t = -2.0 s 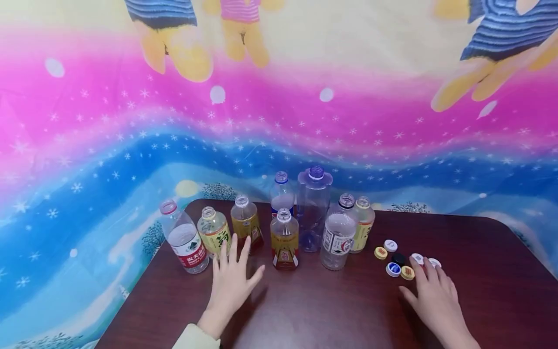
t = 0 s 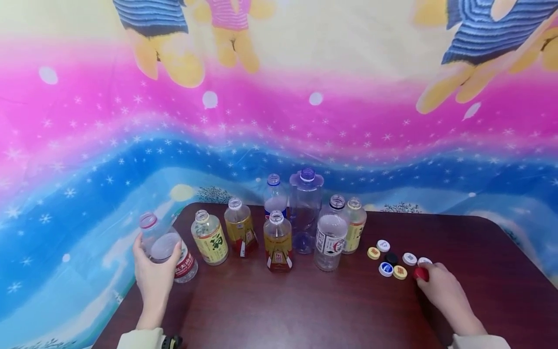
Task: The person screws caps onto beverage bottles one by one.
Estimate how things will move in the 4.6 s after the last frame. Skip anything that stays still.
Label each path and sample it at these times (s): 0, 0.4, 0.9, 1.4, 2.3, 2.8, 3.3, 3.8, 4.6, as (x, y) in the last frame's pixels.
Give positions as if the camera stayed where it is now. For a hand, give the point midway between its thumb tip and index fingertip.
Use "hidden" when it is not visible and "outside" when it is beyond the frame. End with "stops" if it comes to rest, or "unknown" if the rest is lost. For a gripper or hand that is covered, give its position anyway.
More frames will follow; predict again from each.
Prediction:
clear water bottle with red and white label: (168, 250) (178, 259) (254, 274) (314, 276) stops
red bottle cap: (421, 273) (422, 258) (400, 243) (372, 231) (322, 236) stops
left hand: (160, 238) (170, 249) (251, 262) (317, 262) (324, 263) stops
right hand: (425, 274) (422, 260) (399, 243) (369, 231) (319, 237) stops

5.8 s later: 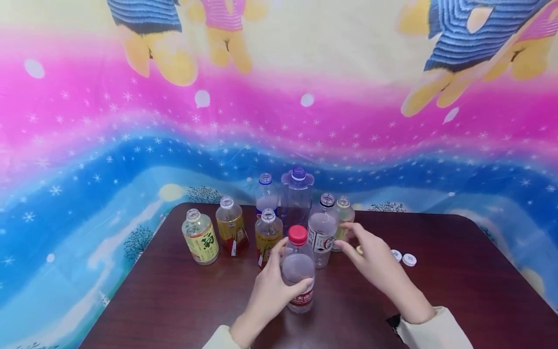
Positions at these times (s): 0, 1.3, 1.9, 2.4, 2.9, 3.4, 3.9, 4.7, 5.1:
clear water bottle with red and white label: (299, 273) (156, 249) stops
red bottle cap: (298, 234) (138, 218) (134, 214) stops
tea bottle with pale yellow label: (201, 238) (201, 238) (201, 238) (201, 238) (201, 238) (202, 237) (205, 241) (253, 276) (298, 288)
yellow bottle cap: hidden (386, 267) (387, 271) (392, 273) (399, 272) (400, 265) (398, 259) (379, 246) (345, 250)
left hand: (301, 260) (149, 243) (147, 240) (143, 242) (189, 231) (197, 223) (203, 230) (256, 262) (304, 278)
right hand: (341, 235) (390, 271) (390, 275) (397, 280) (402, 277) (406, 269) (403, 262) (381, 247) (345, 250)

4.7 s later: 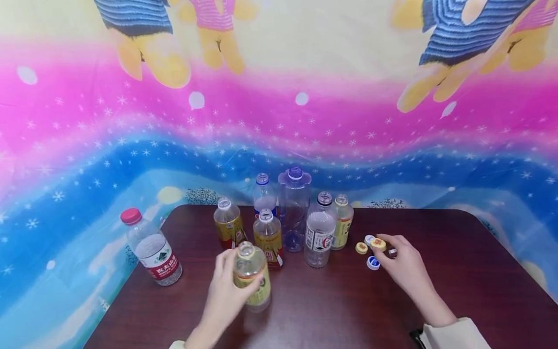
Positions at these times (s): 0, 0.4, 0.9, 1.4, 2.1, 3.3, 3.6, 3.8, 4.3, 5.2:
tea bottle with pale yellow label: (252, 277) (297, 288) (313, 286) stops
yellow bottle cap: (378, 243) (343, 249) (319, 256) (315, 258) stops
left hand: (254, 263) (303, 277) (321, 277) stops
right hand: (380, 244) (343, 248) (320, 257) (316, 260) (312, 257) (314, 262) stops

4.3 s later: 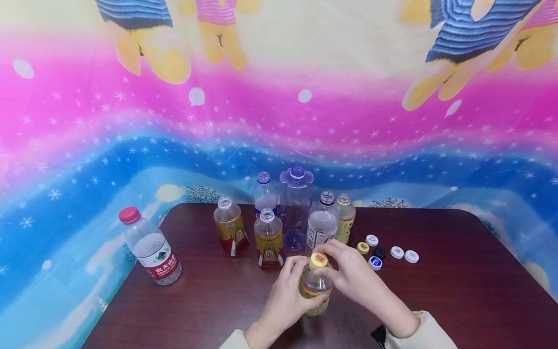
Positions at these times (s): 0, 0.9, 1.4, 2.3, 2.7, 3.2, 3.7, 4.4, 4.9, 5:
tea bottle with pale yellow label: (316, 287) (316, 287) (309, 288) (230, 266) (205, 252) (201, 245) stops
yellow bottle cap: (318, 260) (319, 260) (312, 262) (223, 241) (194, 226) (189, 221) stops
left hand: (324, 280) (324, 280) (317, 280) (231, 256) (203, 241) (198, 233) (195, 231) (191, 229) (239, 232) (251, 233)
right hand: (315, 263) (315, 264) (309, 265) (383, 245) (404, 250) (425, 261) (420, 256) (414, 260) (416, 265) (417, 266)

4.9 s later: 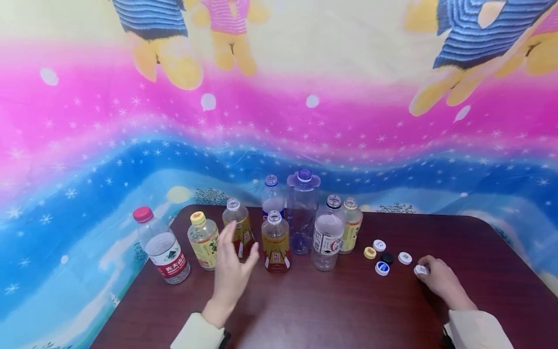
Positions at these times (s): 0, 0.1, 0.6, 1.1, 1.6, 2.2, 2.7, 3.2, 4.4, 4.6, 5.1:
tea bottle with amber and red label: (276, 241) (276, 241) (276, 242) (275, 243) (282, 254) (313, 276) stops
white bottle cap: (421, 270) (421, 271) (420, 270) (402, 256) (385, 243) (346, 239) (324, 244) (320, 247) stops
left hand: (246, 233) (258, 234) (274, 231) (275, 235) (283, 246) (316, 266) (321, 269) stops
right hand: (424, 270) (425, 272) (422, 270) (404, 256) (386, 243) (347, 240) (326, 245) (322, 248) stops

